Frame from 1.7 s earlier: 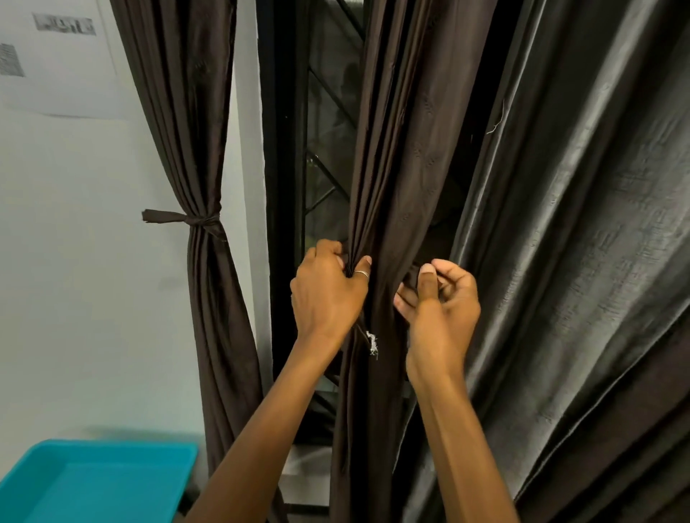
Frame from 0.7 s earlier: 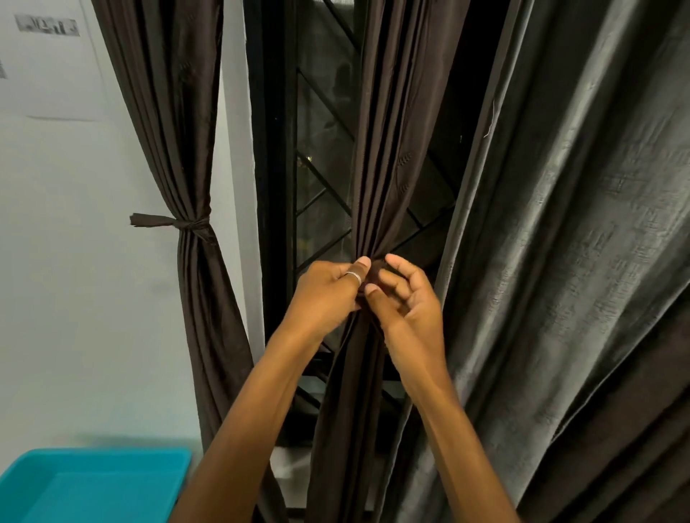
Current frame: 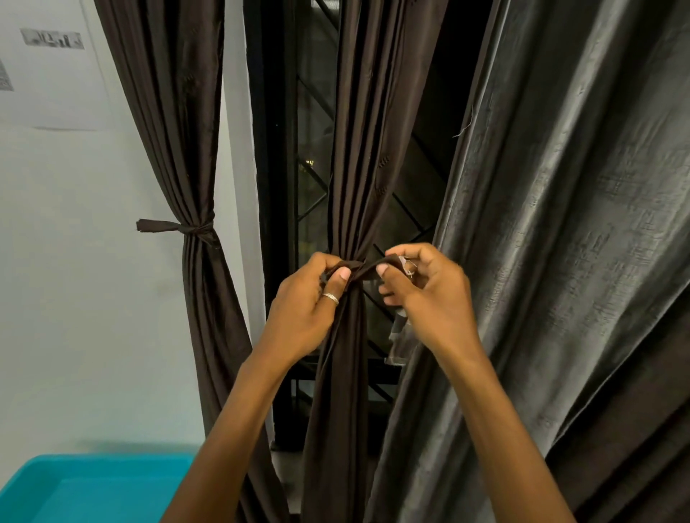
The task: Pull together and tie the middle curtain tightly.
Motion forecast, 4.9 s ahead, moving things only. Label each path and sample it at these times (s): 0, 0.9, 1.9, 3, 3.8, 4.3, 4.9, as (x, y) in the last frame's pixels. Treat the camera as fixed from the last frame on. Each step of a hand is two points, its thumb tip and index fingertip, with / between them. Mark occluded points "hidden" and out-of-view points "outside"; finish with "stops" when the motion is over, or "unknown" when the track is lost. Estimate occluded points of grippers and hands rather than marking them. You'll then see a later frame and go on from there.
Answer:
dark brown curtain: (349, 248) (343, 236) (355, 250) (378, 253) (371, 244) (365, 245) (379, 253)
left hand: (346, 270)/(350, 272) (339, 260)/(352, 263) (339, 267)/(346, 265) (342, 270)/(344, 265) (375, 259)/(352, 256) (356, 256)/(348, 265) (360, 297)/(339, 280)
right hand: (381, 267)/(384, 255) (349, 285)/(343, 245) (337, 290)/(353, 291) (408, 272)/(427, 261) (384, 251)/(374, 259) (381, 251)/(371, 267) (377, 282)/(390, 271)

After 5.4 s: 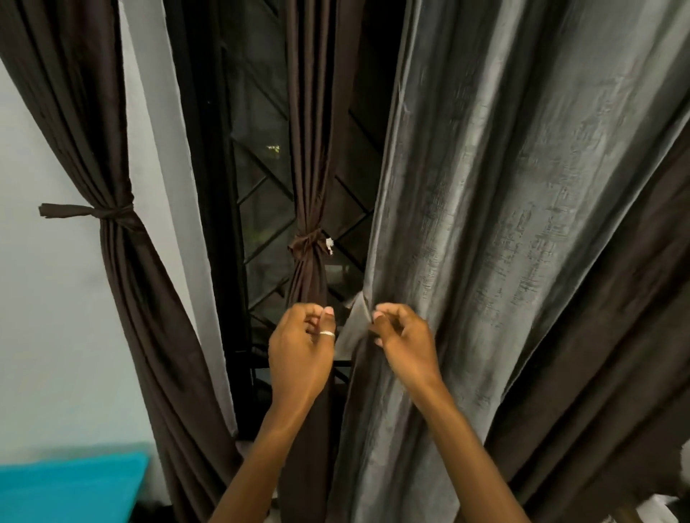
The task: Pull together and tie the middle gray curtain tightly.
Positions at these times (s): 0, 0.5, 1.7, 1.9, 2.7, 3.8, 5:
gray textured curtain: (485, 232) (495, 242) (464, 255) (459, 252) (504, 251) (513, 255) (515, 254)
left hand: (328, 310)/(323, 313) (399, 286)/(356, 291) (366, 328)/(356, 344) (369, 332)/(359, 348) (425, 330)/(407, 345) (431, 332)/(421, 354) (428, 328)/(421, 353)
right hand: (376, 313)/(374, 307) (432, 340)/(423, 334) (440, 251)/(488, 240) (427, 322)/(433, 341) (407, 359)/(405, 362) (442, 345)/(435, 351) (494, 318)/(506, 309)

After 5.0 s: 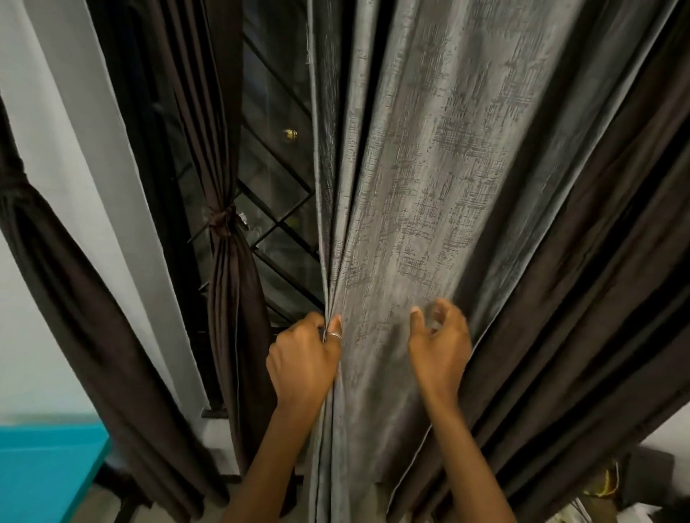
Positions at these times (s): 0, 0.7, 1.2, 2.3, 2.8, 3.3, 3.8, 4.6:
gray textured curtain: (404, 237) (436, 238) (443, 243) (406, 242) (403, 240) (396, 243) stops
left hand: (336, 317)/(321, 344) (350, 316)/(336, 348) (381, 312)/(349, 349) (366, 324)/(350, 351) (354, 322)/(335, 344) (362, 327)/(348, 351) (349, 327)/(351, 351) (332, 351)/(337, 339)
right hand: (417, 310)/(436, 301) (363, 325)/(360, 338) (356, 330)/(352, 341) (381, 342)/(374, 312) (385, 348)/(390, 308) (356, 333)/(354, 309) (336, 370)/(346, 319) (359, 352)/(354, 333)

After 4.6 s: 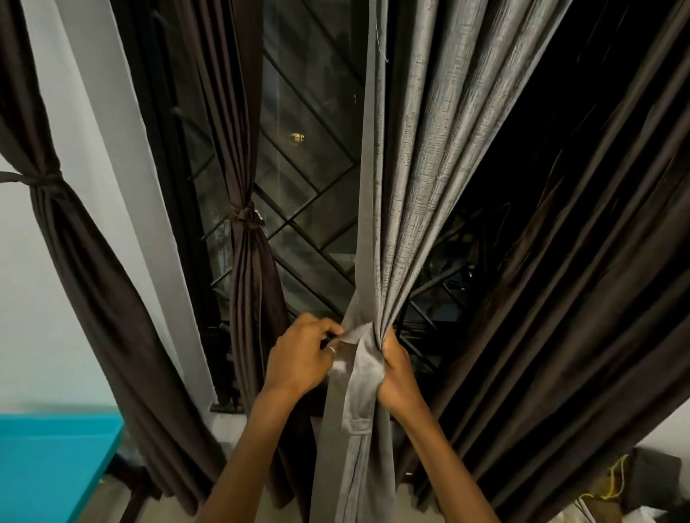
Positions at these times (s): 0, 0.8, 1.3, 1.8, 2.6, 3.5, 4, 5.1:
gray textured curtain: (399, 237) (400, 238) (393, 233) (398, 228) (407, 236) (396, 242) (382, 242) (373, 245)
left hand: (338, 340)/(344, 329) (403, 315)/(378, 308) (365, 305)/(364, 323) (364, 318)/(352, 340) (363, 305)/(350, 331) (371, 325)/(344, 304) (378, 321)/(385, 320) (388, 304)/(361, 337)
right hand: (364, 342)/(359, 323) (356, 353)/(352, 333) (356, 359)/(358, 308) (407, 289)/(399, 296) (422, 305)/(409, 312) (408, 325)/(394, 331) (396, 320)/(385, 315) (380, 350)/(373, 340)

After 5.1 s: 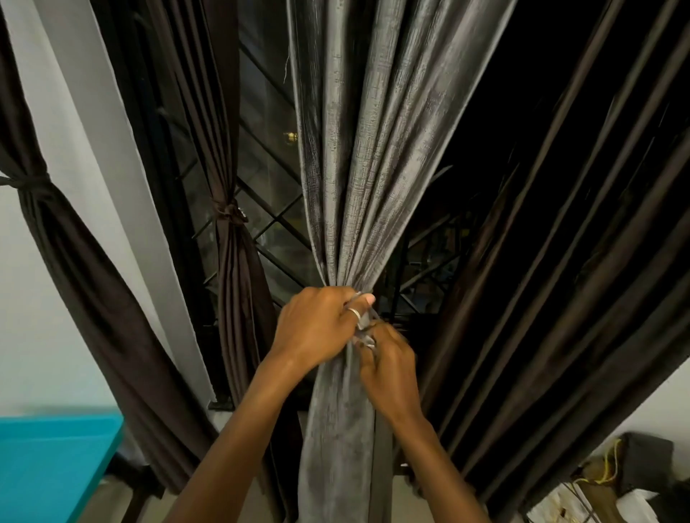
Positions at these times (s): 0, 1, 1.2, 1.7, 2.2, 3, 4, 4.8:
gray textured curtain: (354, 237) (352, 233) (355, 233) (357, 232) (363, 231) (376, 229) (371, 231) (369, 229)
left hand: (369, 293)/(343, 325) (348, 314)/(347, 328) (351, 309)/(346, 325) (353, 307)/(350, 325) (352, 291)/(347, 309) (355, 288)/(350, 306) (346, 304)/(341, 300) (330, 299)/(321, 314)
right hand: (364, 339)/(358, 329) (350, 297)/(357, 278) (358, 319)/(350, 284) (361, 322)/(357, 288) (355, 317)/(355, 287) (354, 315)/(355, 289) (378, 307)/(385, 297) (396, 304)/(388, 299)

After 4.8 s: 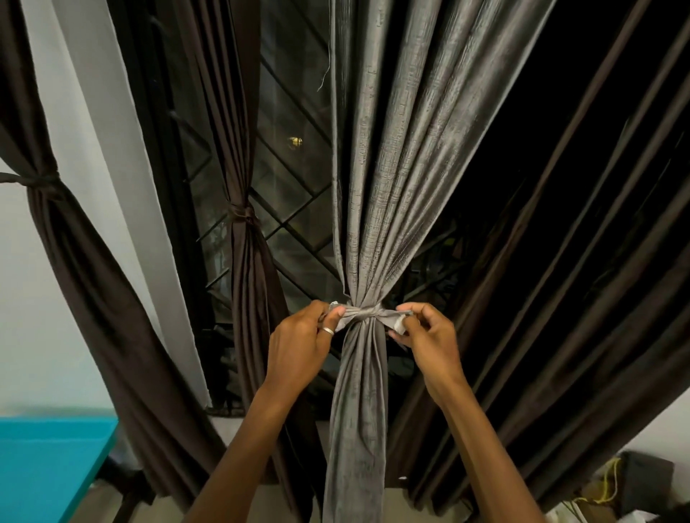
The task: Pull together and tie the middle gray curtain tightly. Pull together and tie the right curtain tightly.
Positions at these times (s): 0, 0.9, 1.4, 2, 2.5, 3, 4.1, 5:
gray textured curtain: (379, 239) (387, 223) stops
dark brown curtain: (588, 275) (588, 275) (588, 275) (588, 275) (672, 231) (675, 223) outside outside
left hand: (338, 309)/(328, 325) (362, 319)/(357, 308) (415, 321)/(405, 315) (475, 306)/(466, 298) (516, 273)/(482, 259) (516, 256)/(493, 254) (511, 259)/(500, 275) (539, 268)/(536, 302)
right hand: (403, 316)/(396, 311) (395, 312)/(411, 302) (435, 316)/(432, 313) (565, 147)/(599, 137) (483, 292)/(477, 293) (474, 316)/(468, 309) (556, 288)/(551, 277) (515, 324)/(505, 324)

